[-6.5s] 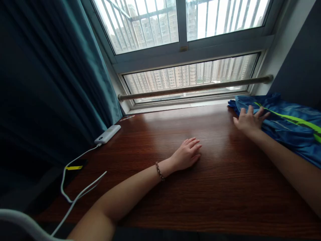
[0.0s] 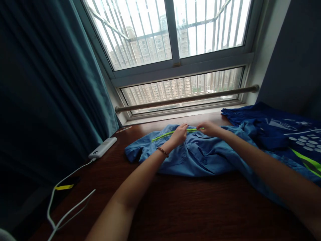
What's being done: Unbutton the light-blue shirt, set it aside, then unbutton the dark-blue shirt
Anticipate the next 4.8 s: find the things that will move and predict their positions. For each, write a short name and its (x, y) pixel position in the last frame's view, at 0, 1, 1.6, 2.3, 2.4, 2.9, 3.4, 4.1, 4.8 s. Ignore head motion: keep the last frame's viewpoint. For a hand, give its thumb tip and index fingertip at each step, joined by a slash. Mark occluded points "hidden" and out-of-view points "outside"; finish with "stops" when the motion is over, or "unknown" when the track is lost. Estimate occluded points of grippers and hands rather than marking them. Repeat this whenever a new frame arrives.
light-blue shirt with neon green stripes: (201, 151) (195, 152) (195, 151) (194, 151) (194, 151) (195, 151) (194, 153) (195, 150) (196, 150)
left hand: (187, 131)/(190, 127) (186, 129)/(185, 132) (190, 134)/(191, 132) (183, 131)/(181, 132) (184, 130)/(180, 131) (186, 133)/(187, 133) (188, 134)/(185, 134) (187, 135)/(187, 133) (191, 130)/(191, 128)
right hand: (199, 130)/(196, 131) (188, 133)/(191, 133) (193, 131)/(191, 131) (189, 137)/(188, 135) (190, 133)/(192, 133) (193, 136)/(191, 135) (198, 145)/(201, 141) (195, 134)/(190, 132) (194, 129)/(192, 130)

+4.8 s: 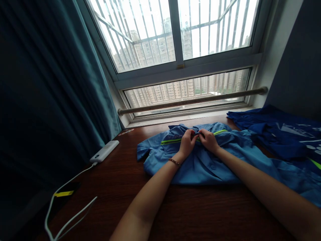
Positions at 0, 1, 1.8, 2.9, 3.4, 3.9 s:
left hand: (197, 136)/(196, 133) (190, 134)/(192, 134) (192, 135)/(190, 137) (195, 137)/(197, 139) (196, 138)/(198, 138) (198, 140)/(201, 142)
right hand: (199, 134)/(198, 135) (193, 138)/(190, 136) (194, 138)/(192, 138) (196, 138)/(190, 134) (196, 137)/(196, 138) (196, 138)/(195, 140)

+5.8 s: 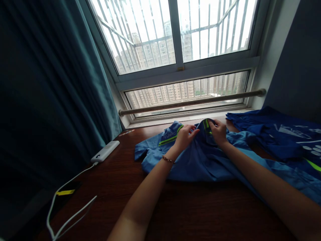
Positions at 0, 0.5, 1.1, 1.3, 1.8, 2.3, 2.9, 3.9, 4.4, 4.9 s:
left hand: (196, 132)/(196, 129) (198, 137)/(194, 139) (190, 133)/(187, 134) unknown
right hand: (209, 121)/(208, 125) (206, 123)/(211, 117) (194, 137)/(191, 136) (195, 138)/(190, 137) (194, 138)/(191, 141) (195, 136)/(194, 139) (195, 134)/(194, 135) (210, 117)/(210, 122) (209, 118)/(207, 123) (193, 135)/(192, 136)

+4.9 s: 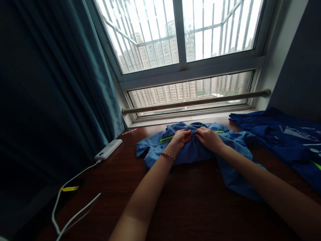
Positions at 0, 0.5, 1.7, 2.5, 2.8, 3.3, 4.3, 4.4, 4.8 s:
light-blue shirt with neon green stripes: (202, 148) (202, 148) (203, 148) (202, 149) (202, 147) (207, 140) (201, 148) stops
left hand: (191, 131)/(190, 131) (196, 134)/(190, 133) (195, 134)/(196, 133) (198, 138)/(199, 136) (191, 133)/(191, 132) (220, 143)/(216, 143) unknown
right hand: (197, 135)/(195, 135) (200, 134)/(196, 133) (199, 134)/(198, 135) (201, 135)/(199, 136) (207, 127)/(205, 129) (217, 112)/(217, 114) (201, 127)/(197, 128) (201, 128)/(198, 129) (199, 131)/(196, 131)

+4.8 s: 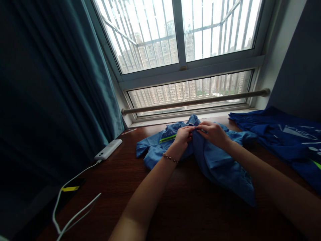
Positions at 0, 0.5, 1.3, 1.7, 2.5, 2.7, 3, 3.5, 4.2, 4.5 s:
left hand: (196, 128)/(195, 129) (194, 131)/(193, 132) (197, 131)/(198, 134) (200, 131)/(200, 134) (198, 134)/(198, 135) (200, 134)/(199, 137) (201, 134)/(199, 138) (202, 132)/(200, 135) (195, 133)/(192, 131) (194, 133)/(193, 132)
right hand: (199, 130)/(195, 130) (198, 134)/(194, 135) (200, 131)/(198, 133) (201, 131)/(200, 135) (198, 131)/(198, 134) (200, 130)/(198, 133) (200, 130)/(198, 131) (201, 127)/(201, 131) (198, 134)/(197, 136) (197, 134)/(195, 134)

